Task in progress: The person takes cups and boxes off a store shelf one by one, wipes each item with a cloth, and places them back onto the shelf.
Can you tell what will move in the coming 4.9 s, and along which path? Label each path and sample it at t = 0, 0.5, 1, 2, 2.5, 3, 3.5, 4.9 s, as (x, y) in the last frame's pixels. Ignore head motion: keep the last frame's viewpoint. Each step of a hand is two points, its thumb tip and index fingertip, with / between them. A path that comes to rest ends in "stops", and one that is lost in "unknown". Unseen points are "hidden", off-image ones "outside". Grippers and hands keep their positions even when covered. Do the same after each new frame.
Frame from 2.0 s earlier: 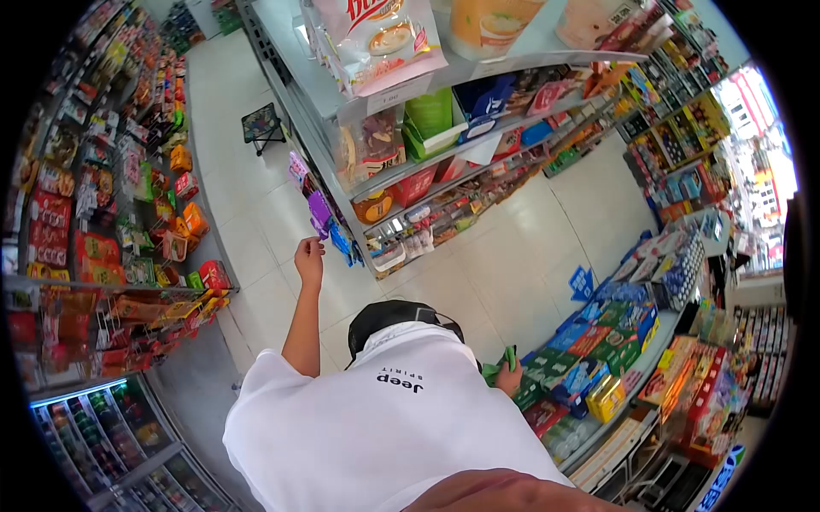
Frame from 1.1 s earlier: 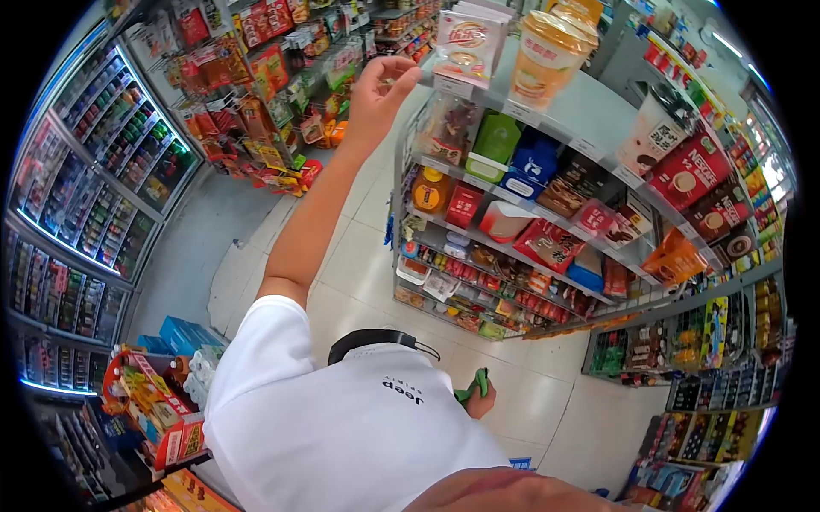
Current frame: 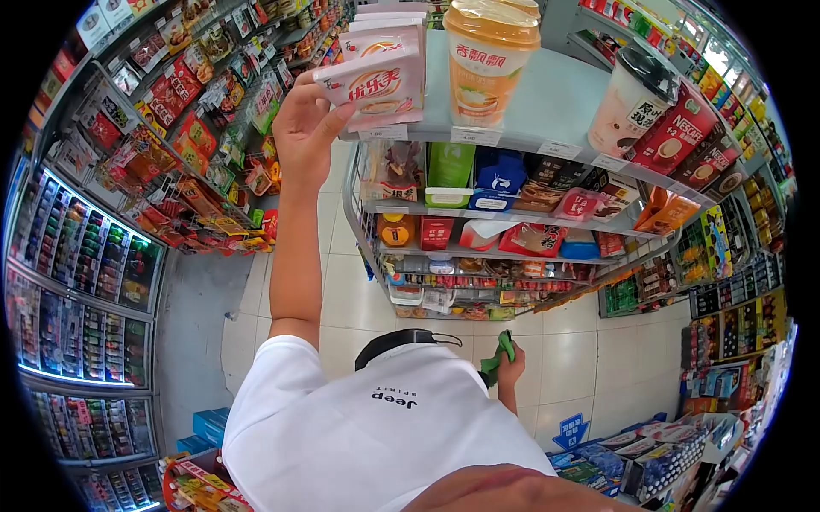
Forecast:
green cleaning cloth: (497, 358) (495, 360) (497, 362) (509, 366) (514, 328) (527, 324) (478, 358) (441, 355)
pink milk tea sachet: (373, 90) (352, 81) (381, 76) (402, 86) (402, 86) hidden hidden hidden
orange lidded milk tea cup: (487, 64) (487, 64) (487, 64) (488, 44) (464, 256) (475, 281) (464, 298) (453, 292)
left hand: (347, 113)/(332, 97) (330, 96)/(317, 80) (372, 96)/(337, 74) (524, 78)/outside (403, 254)/(456, 215) (459, 304)/(475, 255) (434, 287)/(486, 279) (442, 294)/(443, 281)
right hand: (505, 354)/(513, 341) (503, 356)/(511, 343) (504, 359)/(512, 346) (516, 364)/(524, 351) (525, 327)/(530, 314) (518, 334)/(539, 309) (476, 361)/(485, 344) (447, 359)/(443, 337)

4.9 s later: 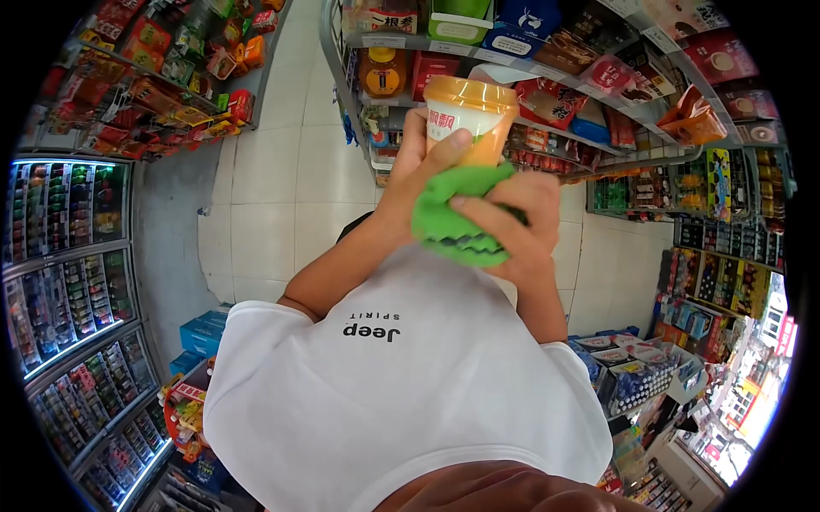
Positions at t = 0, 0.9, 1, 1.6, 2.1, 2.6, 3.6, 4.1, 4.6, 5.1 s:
green cleaning cloth: (460, 215) (498, 199) (451, 229) (502, 172) (476, 173) (475, 197) (467, 187) (443, 224) (468, 231) (485, 176)
orange lidded milk tea cup: (466, 138) (470, 155) (465, 150) (469, 161) (454, 149) (467, 153) (455, 161) (455, 153) (477, 151) (462, 133)
left hand: (461, 132)/(455, 120) (463, 159)/(439, 103) (456, 159)/(433, 100) (441, 143)/(434, 103) (405, 110)/(458, 105) (429, 120)/(462, 121) (435, 141)/(463, 137) (409, 144)/(449, 106) (432, 187)/(432, 109) (425, 113)/(432, 91)
right hand: (464, 223)/(467, 188) (480, 211)/(487, 192) (458, 228)/(453, 218) (489, 182)/(506, 148) (466, 187)/(481, 152) (473, 202)/(479, 172) (459, 200)/(469, 167) (449, 229)/(447, 217) (461, 224)/(461, 227) (477, 184)/(486, 144)

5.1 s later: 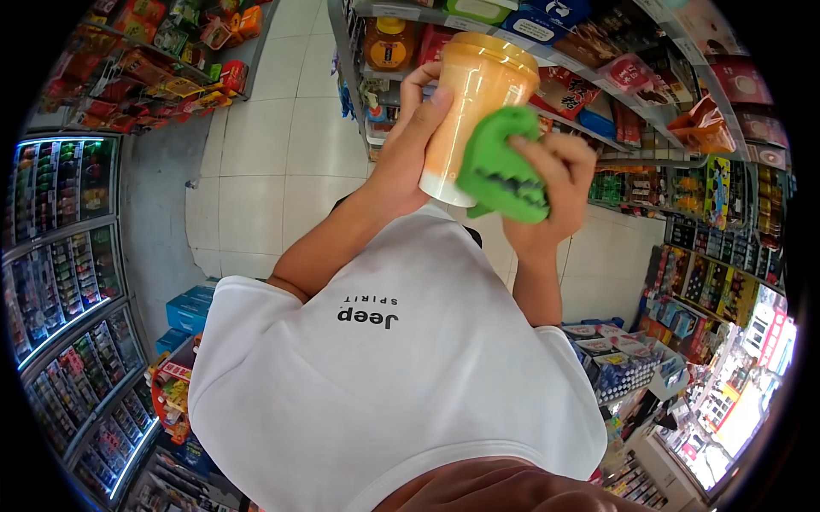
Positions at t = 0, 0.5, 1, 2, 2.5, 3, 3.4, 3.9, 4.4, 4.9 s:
green cleaning cloth: (504, 166) (464, 210) (533, 203) (526, 173) (541, 164) (523, 173) (533, 175) (531, 175) (495, 164) (581, 160)
orange lidded milk tea cup: (474, 115) (478, 114) (485, 155) (466, 152) (472, 138) (433, 69) (445, 76) (453, 81) (478, 74) outside
left hand: (442, 91)/(448, 69) (474, 140)/(434, 56) (484, 193)/(499, 111) (471, 195)/(475, 107) (456, 141)/(467, 105) (368, 47)/(462, 37) (412, 69)/(461, 26) (434, 122)/(488, 12) (454, 81)/(470, 8) outside
right hand: (493, 173)/(510, 133) (463, 219)/(465, 195) (520, 219)/(540, 171) (509, 187)/(536, 143) (531, 163)/(562, 125) (511, 179)/(558, 147) (497, 167)/(551, 163) (518, 161)/(556, 164) (498, 149)/(524, 115) (587, 156)/(600, 115)

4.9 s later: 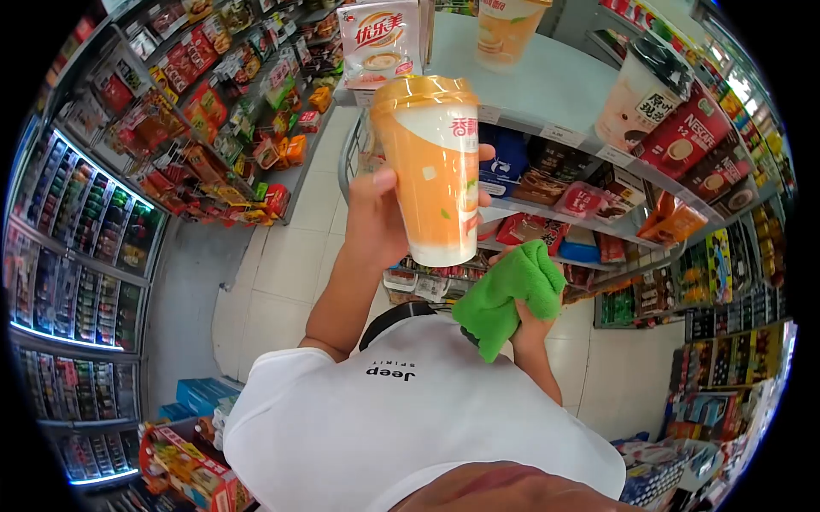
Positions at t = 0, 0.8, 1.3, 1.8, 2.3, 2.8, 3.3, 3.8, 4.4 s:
green cleaning cloth: (507, 294) (551, 287) (540, 293) (530, 295) (521, 296) (513, 288) (495, 273) (490, 268) (456, 273)
orange lidded milk tea cup: (433, 166) (452, 6) (568, 71) (580, 68) stops
orange lidded milk tea cup: (509, 26) (509, 26) (509, 26) (509, 26) (509, 26) (485, 19) (246, 115) (267, 174) (331, 234)
left hand: (378, 154)/(466, 139) (464, 1)/outside (598, 83)/(579, 2) (601, 80)/(590, 3) (545, 23)/outside outside (239, 91)/(245, 25) (229, 166)/(244, 95) (279, 221)/(327, 190)
right hand: (510, 291)/(526, 254) (555, 282)/(561, 263) (543, 291)/(550, 268) (533, 296)/(541, 272) (524, 294)/(531, 270) (517, 287)/(522, 264) (495, 276)/(499, 254) (487, 270)/(492, 248) (458, 267)/(462, 244)

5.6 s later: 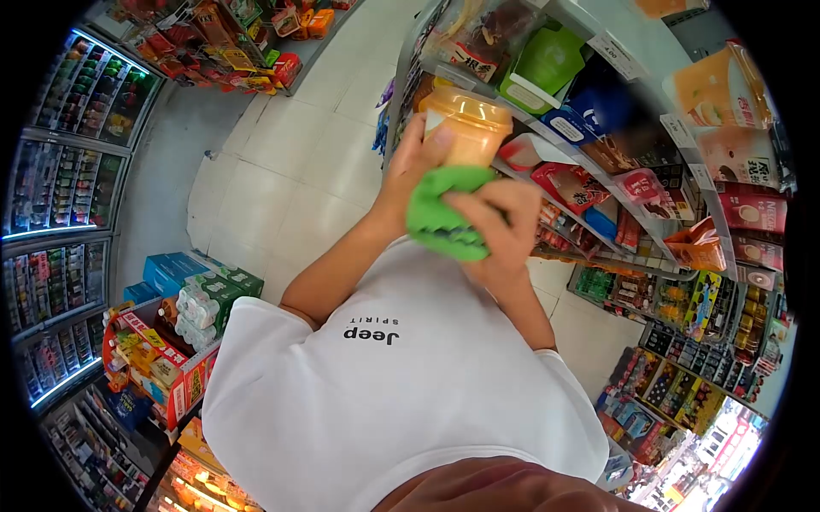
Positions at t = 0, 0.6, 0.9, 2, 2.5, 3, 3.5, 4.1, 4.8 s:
green cleaning cloth: (450, 212) (483, 188) (481, 185) (508, 195) (436, 233) (488, 203) (463, 219) (462, 232) (516, 201)
orange lidded milk tea cup: (457, 147) (453, 173) (457, 167) (470, 184) (461, 162) (453, 184) (462, 162) (469, 161) (478, 177)
left hand: (441, 127)/(454, 121) (436, 145)/(464, 140) (431, 133)/(459, 135) (471, 187)/(484, 152) (433, 139)/(456, 119) (427, 157)/(472, 157) (441, 142)/(467, 135) (441, 131)/(473, 137) (450, 161)/(469, 140)
right hand: (441, 224)/(451, 199) (466, 200)/(480, 169) (467, 193)/(488, 158) (475, 213)/(498, 185) (446, 235)/(442, 215) (474, 211)/(491, 180) (461, 231)/(462, 205) (457, 244)/(462, 218) (504, 209)/(522, 176)

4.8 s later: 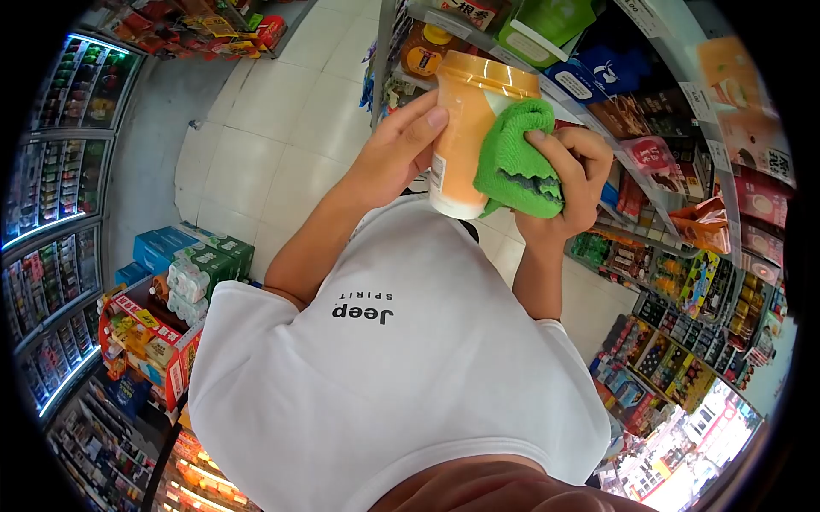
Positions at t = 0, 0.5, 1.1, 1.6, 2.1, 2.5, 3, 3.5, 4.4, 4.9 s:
green cleaning cloth: (519, 160) (444, 188) (499, 145) (442, 192) (481, 158) (498, 146) (443, 185) (455, 199) (536, 193) (523, 170)
orange lidded milk tea cup: (474, 132) (466, 110) (464, 116) (458, 103) (470, 103) (461, 119) (444, 95) (457, 112) (451, 131) (472, 160)
left hand: (440, 112)/(463, 90) (447, 103)/(458, 79) (426, 80)/(458, 75) (436, 96)/(457, 75) (445, 83)/(457, 64) (449, 104)/(461, 79) (383, 71)/(454, 76) (446, 106)/(456, 76) (467, 188)/(453, 83) (486, 185)/(491, 117)
right hand: (504, 168)/(527, 130) (441, 201)/(441, 172) (476, 159)/(498, 122) (453, 194)/(447, 170) (469, 166)/(483, 138) (480, 157)/(497, 120) (440, 199)/(441, 172) (451, 209)/(449, 185) (537, 190)/(558, 163) (499, 186)/(524, 143)

